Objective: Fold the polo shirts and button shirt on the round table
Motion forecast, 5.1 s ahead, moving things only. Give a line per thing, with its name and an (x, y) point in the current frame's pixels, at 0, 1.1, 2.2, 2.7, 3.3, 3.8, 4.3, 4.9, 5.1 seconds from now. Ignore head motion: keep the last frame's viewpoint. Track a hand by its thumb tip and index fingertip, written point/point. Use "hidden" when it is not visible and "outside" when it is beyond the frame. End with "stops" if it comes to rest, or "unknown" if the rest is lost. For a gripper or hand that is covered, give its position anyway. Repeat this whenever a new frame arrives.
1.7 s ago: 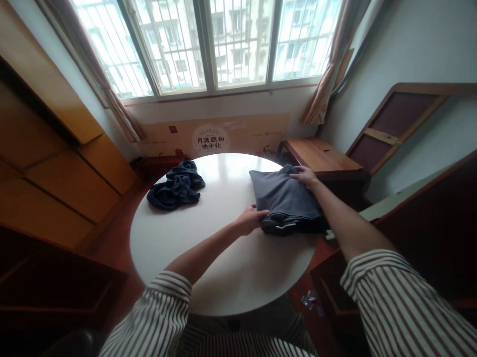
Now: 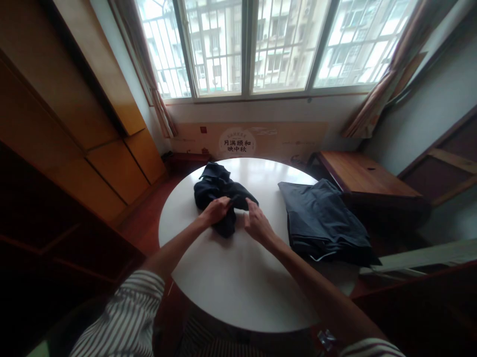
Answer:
navy short-sleeved button shirt: (222, 196) (213, 216) (220, 225) (220, 224) (218, 227) (230, 239) (226, 236) (227, 243) (229, 245)
left hand: (232, 202)/(230, 206) (165, 194)/(163, 194) (232, 219)/(232, 213) (254, 245)/(261, 241) (199, 204)/(193, 196) (236, 263)/(252, 271) (191, 215)/(196, 207) (226, 235)/(217, 222) (225, 258)/(224, 248)
right hand: (244, 214)/(243, 198) (261, 204)/(257, 210) (243, 216)/(250, 224) (245, 224)/(239, 215) (253, 223)/(238, 214) (249, 230)/(233, 213) (256, 217)/(251, 207) (236, 238)/(240, 247) (245, 216)/(248, 219)

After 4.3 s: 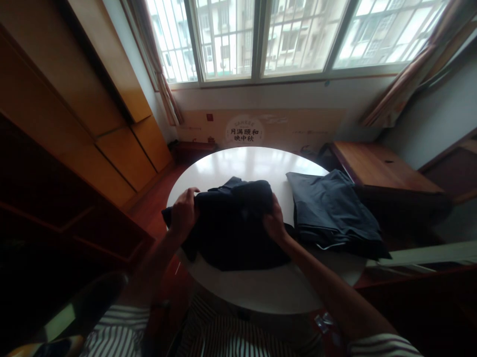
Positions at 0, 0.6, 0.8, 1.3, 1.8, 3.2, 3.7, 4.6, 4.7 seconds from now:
navy short-sleeved button shirt: (231, 223) (232, 229) (234, 231) (231, 234) (230, 193) (229, 205) (230, 210) (233, 217) (233, 218)
left hand: (197, 202)/(202, 194) (231, 223)/(222, 209) (230, 244)/(229, 235) (205, 213)/(206, 203) (208, 155)/(207, 148) (189, 208)/(189, 202) (183, 209)/(177, 223) (191, 216)/(188, 218) (190, 207)/(185, 210)
right hand: (263, 207)/(258, 196) (241, 226)/(245, 234) (251, 205)/(254, 208) (253, 208)/(245, 203) (271, 134)/(263, 128) (261, 246)/(250, 224) (281, 248)/(270, 224) (285, 276)/(278, 279) (279, 274)/(278, 276)

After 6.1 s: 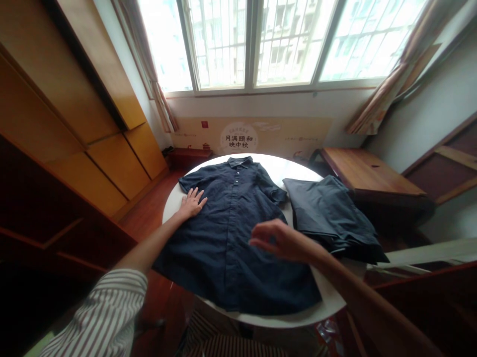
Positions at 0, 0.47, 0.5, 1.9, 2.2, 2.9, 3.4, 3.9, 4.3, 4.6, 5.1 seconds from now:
left hand: (206, 198)/(204, 191) (207, 199)/(203, 191) (207, 199)/(203, 191) (207, 200)/(203, 191) (204, 200)/(203, 194) (212, 215)/(207, 218) (202, 291)/(207, 270) (168, 257)/(179, 253) (158, 261)/(173, 248) (155, 262)/(159, 252) (158, 256)/(158, 251)
right hand: (252, 243)/(255, 245) (267, 189)/(271, 185) (267, 189)/(270, 185) (295, 153)/(299, 151) (262, 239)/(260, 234) (275, 303)/(264, 273) (289, 314)/(275, 286) (301, 302)/(284, 285) (310, 292)/(289, 279) (280, 298)/(257, 286) (189, 299)/(181, 255)

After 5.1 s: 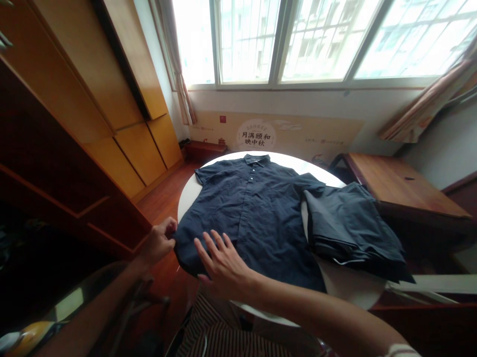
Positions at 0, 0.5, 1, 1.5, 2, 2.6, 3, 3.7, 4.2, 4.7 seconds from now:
left hand: (174, 238)/(174, 234) (170, 238)/(160, 239) (176, 255)/(190, 253) (194, 266)/(211, 264) (176, 252)/(179, 234) (172, 246)/(167, 230) (168, 256)/(163, 254) (198, 174)/(197, 177) (199, 159)/(198, 159) (225, 179)/(231, 169)
right hand: (199, 280)/(195, 240) (204, 258)/(200, 257) (277, 321)/(264, 291) (318, 317)/(297, 302) (327, 305)/(313, 290) (349, 305)/(321, 282) (330, 310)/(318, 290) (206, 289)/(193, 258) (207, 292)/(192, 260) unknown

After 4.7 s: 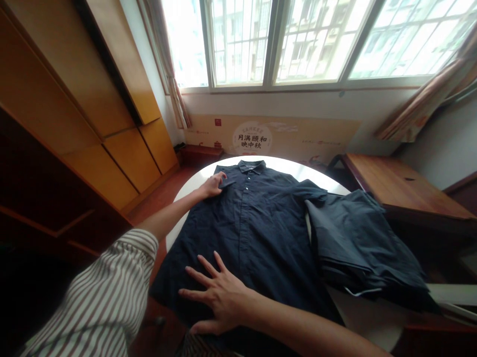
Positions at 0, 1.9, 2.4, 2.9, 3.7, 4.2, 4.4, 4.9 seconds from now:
left hand: (219, 188)/(225, 178) (222, 185)/(220, 179) (222, 185)/(221, 179) (218, 171)/(213, 169) (218, 173)/(219, 170) (177, 296)/(198, 278) (160, 281)/(185, 277) (172, 293)/(178, 292)

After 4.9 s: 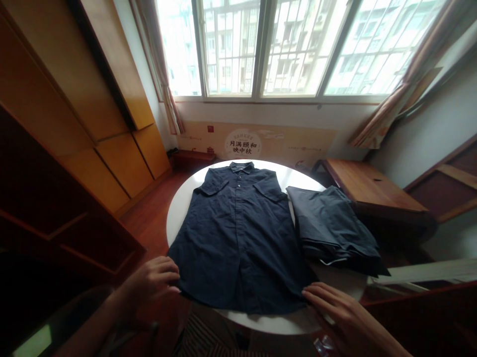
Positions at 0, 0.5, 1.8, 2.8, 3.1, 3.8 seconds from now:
navy short-sleeved button shirt: (238, 230) (238, 230) (236, 229) (234, 247) (231, 219) (226, 216)
left hand: (177, 278)/(182, 278) (204, 173)/(204, 174) unknown
right hand: (319, 302)/(298, 292) (278, 178)/(279, 178) (294, 196)/(292, 197) (282, 198)/(281, 201) (256, 182)/(254, 180) (249, 194)/(255, 187)

